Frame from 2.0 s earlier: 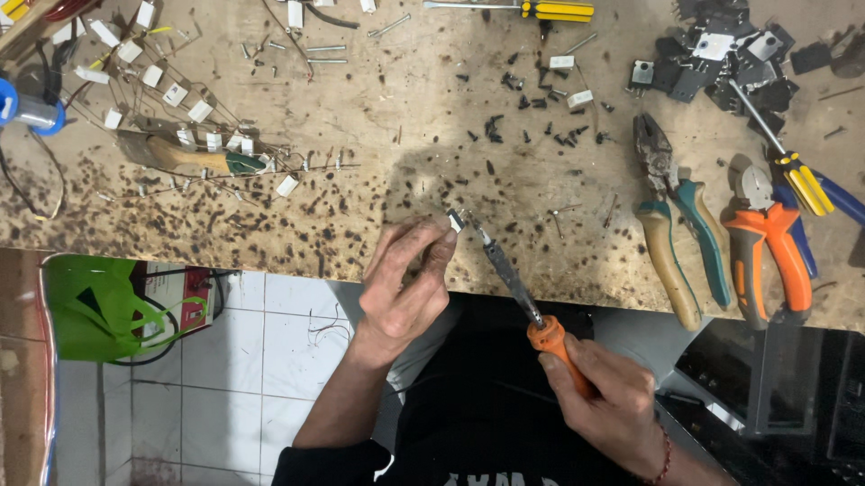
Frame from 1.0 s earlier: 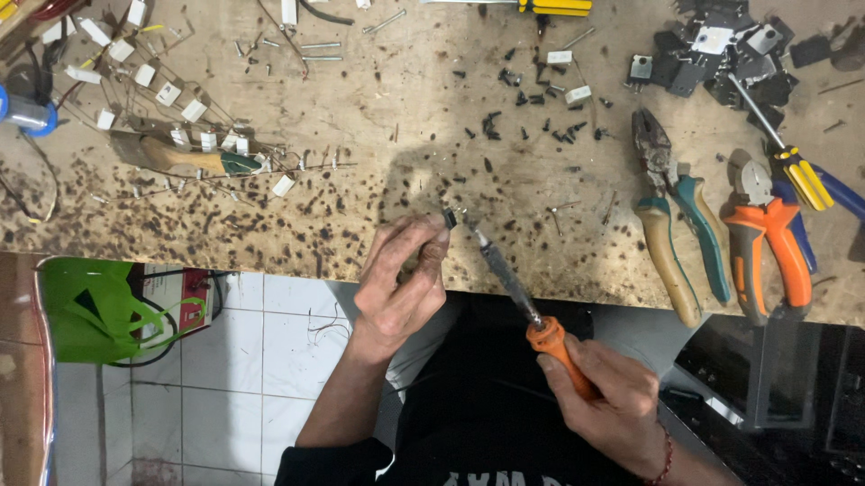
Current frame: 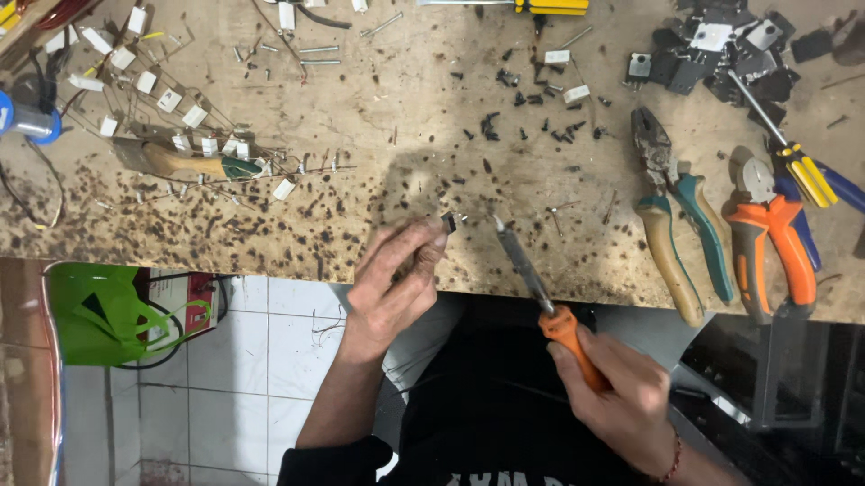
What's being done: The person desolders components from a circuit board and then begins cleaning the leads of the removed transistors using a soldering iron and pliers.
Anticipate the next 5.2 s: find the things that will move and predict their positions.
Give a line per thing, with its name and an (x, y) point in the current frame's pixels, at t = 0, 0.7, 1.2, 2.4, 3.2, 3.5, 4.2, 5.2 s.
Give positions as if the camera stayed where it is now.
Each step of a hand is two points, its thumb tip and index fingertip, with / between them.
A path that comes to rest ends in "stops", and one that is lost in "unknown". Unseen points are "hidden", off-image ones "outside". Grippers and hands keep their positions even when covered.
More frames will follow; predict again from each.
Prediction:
left hand: (440, 236)/(427, 269) (437, 221)/(440, 228) (435, 226)/(432, 232) (446, 229)/(441, 223) (447, 224)/(445, 225) (445, 226)/(439, 216) (448, 232)/(442, 224) (446, 230)/(444, 230)
right hand: (558, 348)/(573, 339) (555, 351)/(573, 342) (550, 348)/(563, 330) (551, 363)/(556, 339) (547, 353)/(554, 341) (551, 360)/(556, 340) (543, 360)/(556, 334) (544, 357)/(562, 337)

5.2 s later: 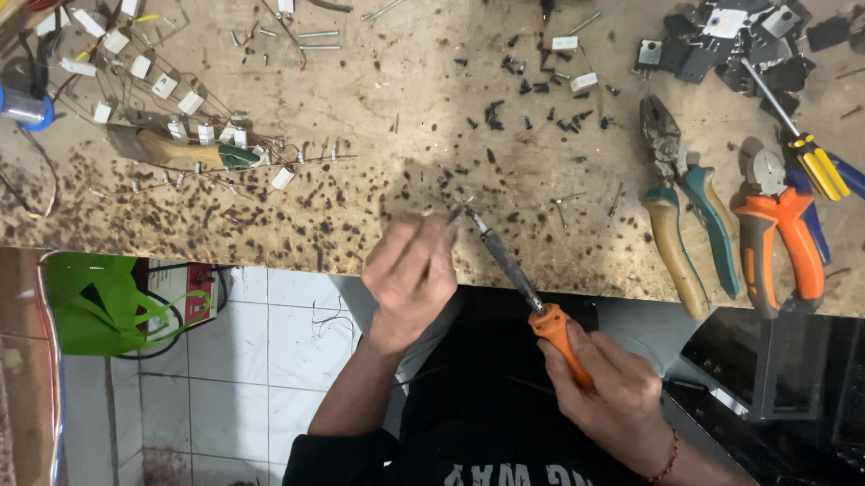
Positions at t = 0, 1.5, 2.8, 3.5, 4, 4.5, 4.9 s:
left hand: (448, 220)/(445, 220) (455, 221)/(452, 219) (441, 214)/(438, 206) stops
right hand: (546, 349)/(564, 329) (568, 344)/(537, 358) (542, 350)/(545, 344) (555, 346)/(561, 328) (550, 348)/(559, 324) (564, 345)/(568, 328) (552, 356)/(560, 377)

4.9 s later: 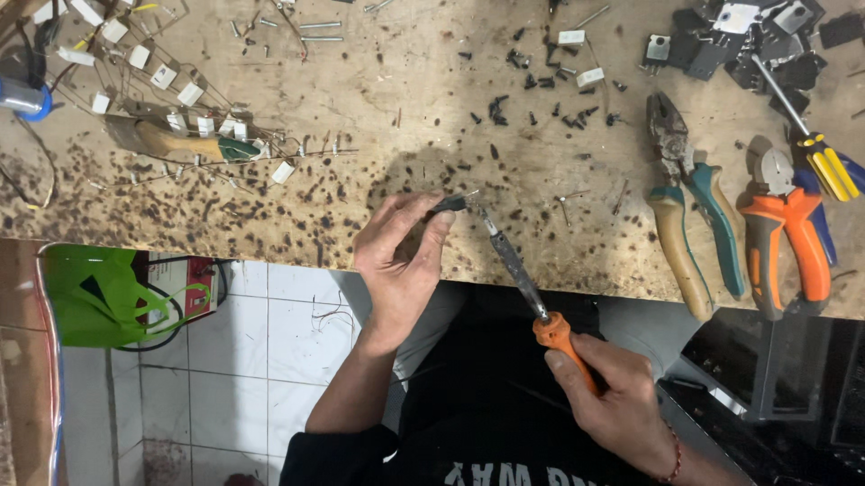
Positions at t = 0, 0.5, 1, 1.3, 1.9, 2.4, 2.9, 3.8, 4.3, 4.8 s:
left hand: (450, 213)/(438, 199) (453, 215)/(444, 205) (463, 218)/(450, 206) (464, 218)/(453, 208) (458, 221)/(447, 209) (465, 222)/(452, 208) (457, 219)/(446, 209) (449, 220)/(437, 208) (443, 215)/(437, 205) (441, 215)/(437, 215)
right hand: (553, 355)/(561, 375) (554, 349)/(567, 388) (563, 356)/(531, 352) (563, 352)/(532, 356) (562, 343)/(542, 337) (547, 350)/(559, 380) (553, 347)/(559, 371) (538, 347)/(549, 344) (538, 344)/(558, 318) (543, 347)/(560, 342)

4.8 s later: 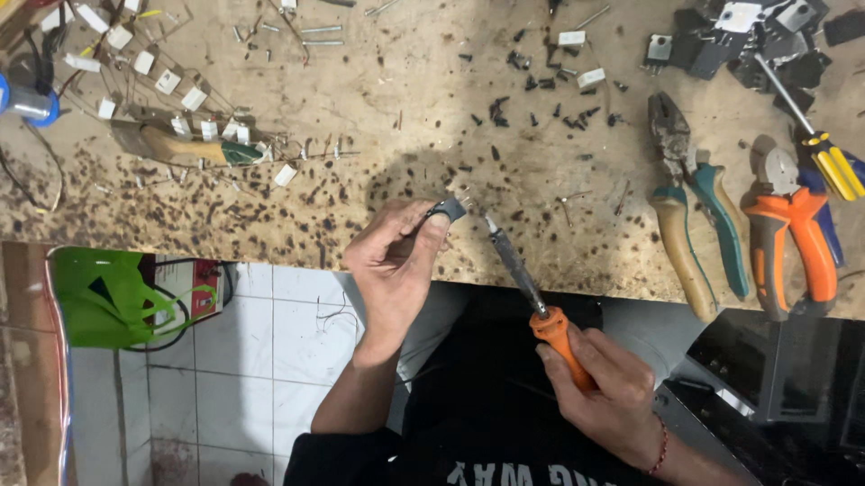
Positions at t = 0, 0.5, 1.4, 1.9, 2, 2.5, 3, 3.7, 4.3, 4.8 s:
orange-handled soldering iron: (545, 316) (543, 320) (546, 324) (548, 326) (543, 331) (575, 306) (556, 300) (550, 320) (546, 317) (543, 315)
black power transistor with metal back: (450, 209) (459, 212) (460, 212) (463, 208) (461, 208) (450, 207) (417, 214) (451, 207) (450, 209) (455, 213)
left hand: (441, 217)/(437, 218) (454, 224)/(443, 212) (458, 221)/(447, 209) (463, 219)/(452, 207) (463, 220)/(453, 211) (450, 225)/(441, 213) (415, 228)/(410, 214) (446, 215)/(445, 208) (446, 222)/(439, 209) (449, 224)/(445, 215)
right hand: (545, 349)/(561, 344) (544, 352)/(558, 372) (550, 354)/(558, 387) (564, 356)/(532, 344) (559, 363)/(529, 352) (579, 341)/(565, 363) (566, 334)/(585, 370) (563, 351)/(566, 385) (557, 350)/(555, 360) (551, 347)/(552, 355)

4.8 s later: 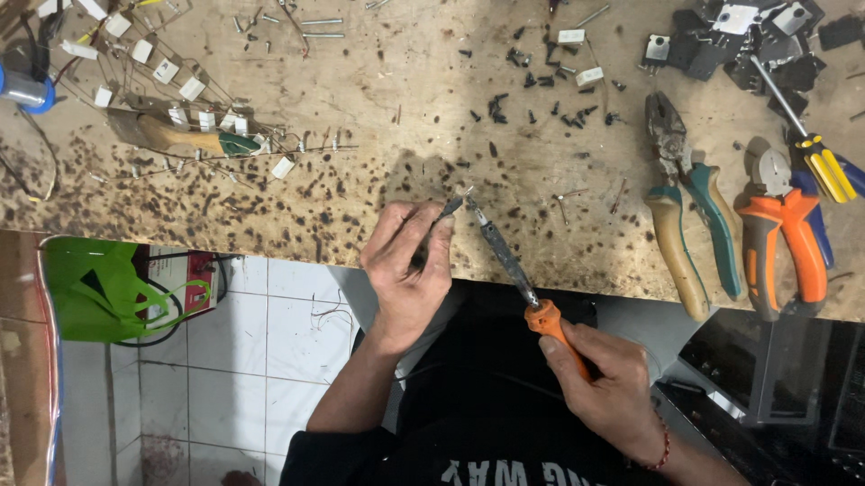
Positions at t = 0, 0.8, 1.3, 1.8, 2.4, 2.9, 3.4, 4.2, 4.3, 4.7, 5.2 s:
orange-handled soldering iron: (538, 309) (540, 316) (538, 320) (539, 318) (549, 305) (529, 314) (559, 301) (580, 299) (582, 298) (650, 318) (666, 325)
black power transistor with metal back: (453, 205) (451, 206) (454, 207) (454, 207) (445, 205) (449, 206) (444, 201) (415, 141) (411, 149) stops
left hand: (447, 216)/(443, 207) (443, 217)/(438, 203) (446, 215)/(442, 204) (445, 215)/(441, 206) (439, 215)/(434, 202) (439, 219)/(441, 205) (435, 214)/(431, 195) (403, 157)/(415, 139) (394, 164)/(409, 143) (523, 47)/(563, 18) (630, 49)/(685, 20)
right hand: (545, 341)/(546, 350) (547, 349)/(545, 337) (556, 351)/(530, 345) (561, 343)/(527, 349) (562, 333)/(558, 367) (541, 342)/(545, 372) (566, 332)/(558, 362) (582, 327)/(565, 350) (583, 327)/(568, 350) (642, 351)/(615, 324) (657, 358)/(632, 327)

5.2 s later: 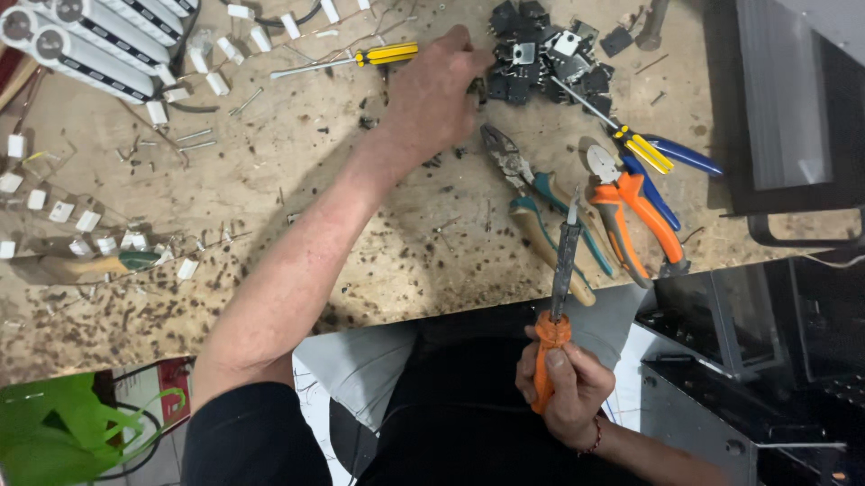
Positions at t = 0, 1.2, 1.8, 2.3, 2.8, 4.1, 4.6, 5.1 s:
orange-handled soldering iron: (554, 320) (459, 272) (337, 276) (225, 251) (240, 240) stops
black power transistor with metal back: hidden (385, 252) (374, 259) (374, 259) (374, 259) (373, 270) (387, 278) (393, 282)
teal and tan combination pliers: (534, 197) (534, 197) (534, 197) (534, 197) (534, 197) (489, 336) (443, 349) (447, 349)
left hand: (456, 97)/(488, 65) (384, 256)/(374, 247) (382, 361)/(337, 323) (259, 323)/(237, 311) (233, 310)/(218, 300) (382, 276)/(380, 263) (379, 282)/(385, 263) (385, 284)/(397, 266)
right hand: (552, 352)/(530, 329) (451, 307)/(446, 325) (341, 309)/(353, 326) (285, 364)/(272, 331) (501, 284)/(491, 272) (507, 381)/(537, 393) (476, 385)/(462, 409) (477, 392)/(471, 407)

